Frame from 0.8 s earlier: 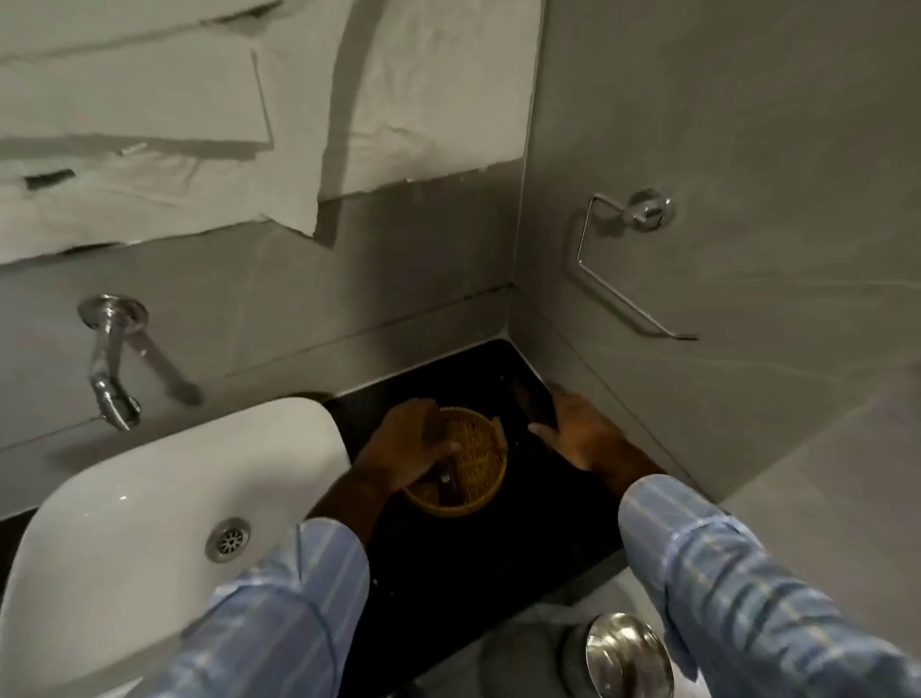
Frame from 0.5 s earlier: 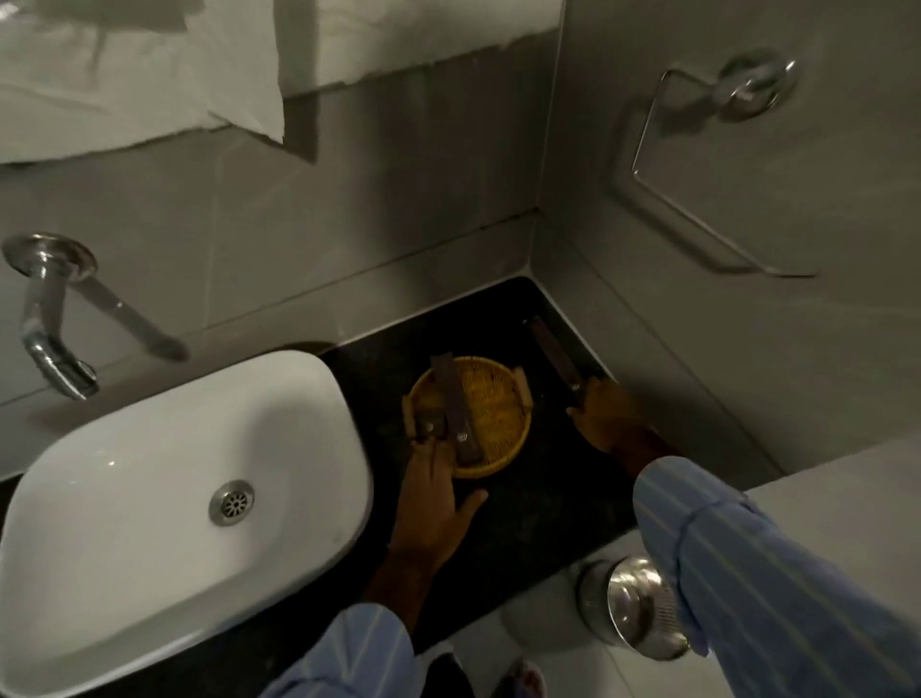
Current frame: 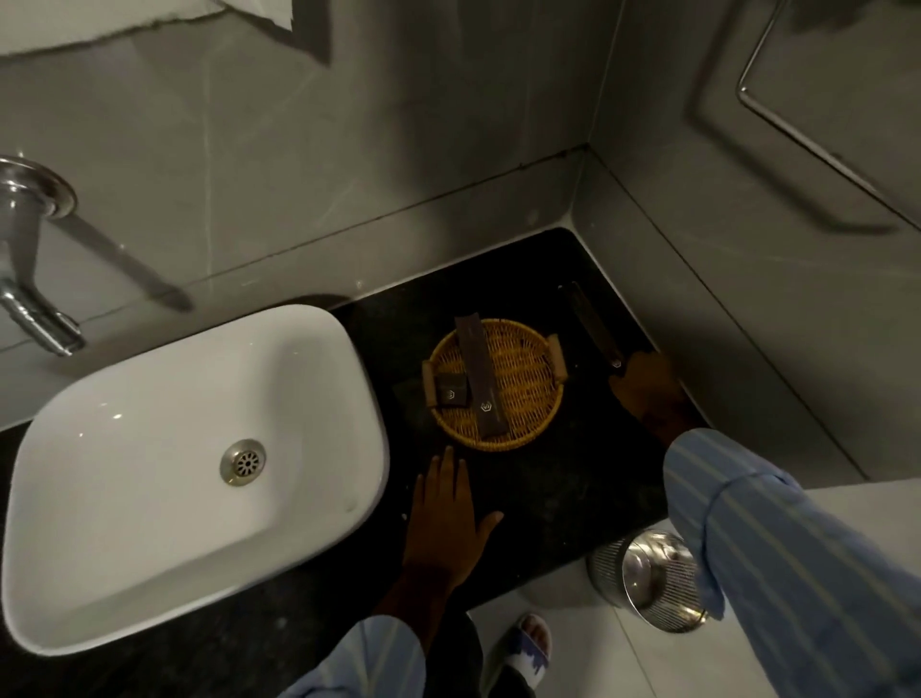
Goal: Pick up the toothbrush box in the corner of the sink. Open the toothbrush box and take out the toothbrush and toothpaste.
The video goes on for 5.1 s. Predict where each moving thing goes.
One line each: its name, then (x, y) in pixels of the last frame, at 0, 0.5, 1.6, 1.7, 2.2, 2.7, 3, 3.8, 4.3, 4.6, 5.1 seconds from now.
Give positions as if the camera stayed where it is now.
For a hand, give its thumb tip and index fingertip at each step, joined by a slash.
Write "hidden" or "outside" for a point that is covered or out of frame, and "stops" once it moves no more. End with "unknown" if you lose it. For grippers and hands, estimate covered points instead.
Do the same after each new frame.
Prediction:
long dark brown toothbrush box: (596, 328) (608, 279) outside outside outside outside outside outside outside outside outside
small red and blue toothpaste tube: hidden hidden hidden hidden hidden hidden hidden outside (570, 44) (636, 99) (552, 180)
left hand: (501, 506)/(458, 453) (505, 449)/(465, 392) unknown
right hand: (617, 377)/(627, 386) (632, 336)/(643, 335) (918, 106)/(907, 60) outside/(919, 41) (885, 123)/(896, 30) outside outside unknown

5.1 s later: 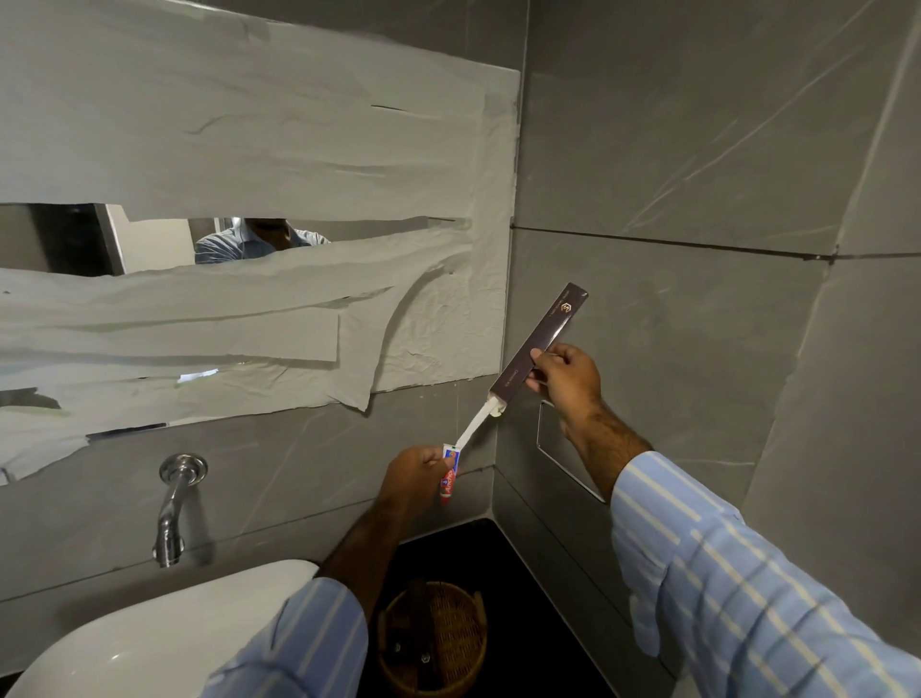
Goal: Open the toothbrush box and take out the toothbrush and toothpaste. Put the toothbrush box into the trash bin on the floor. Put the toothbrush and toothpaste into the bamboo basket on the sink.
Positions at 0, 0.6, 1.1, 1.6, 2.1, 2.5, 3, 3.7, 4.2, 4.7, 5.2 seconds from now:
long dark brown toothbrush box: (540, 343) (542, 443) (580, 665) outside outside outside outside hidden hidden hidden hidden
white toothbrush: (472, 429) (466, 455) (552, 631) outside outside outside outside (491, 586) (463, 578) (450, 596) (449, 599)
small red and blue toothpaste tube: (449, 472) (472, 500) (547, 694) outside outside outside (588, 689) (441, 565) (436, 579) (439, 591) (438, 607)
left hand: (448, 460)/(448, 473) (464, 504)/(469, 511) (543, 671)/(547, 673) outside outside outside (584, 692)/(585, 694) (446, 565)/(446, 560) (443, 579)/(437, 568) (446, 584)/(443, 578) (448, 587)/(443, 573)
right hand: (538, 355)/(537, 354) (549, 455)/(546, 462) (593, 667)/(584, 660) outside outside outside (598, 696)/(590, 690) (488, 583)/(495, 538) (454, 570)/(468, 535) (459, 584)/(463, 572) (459, 579)/(464, 576)

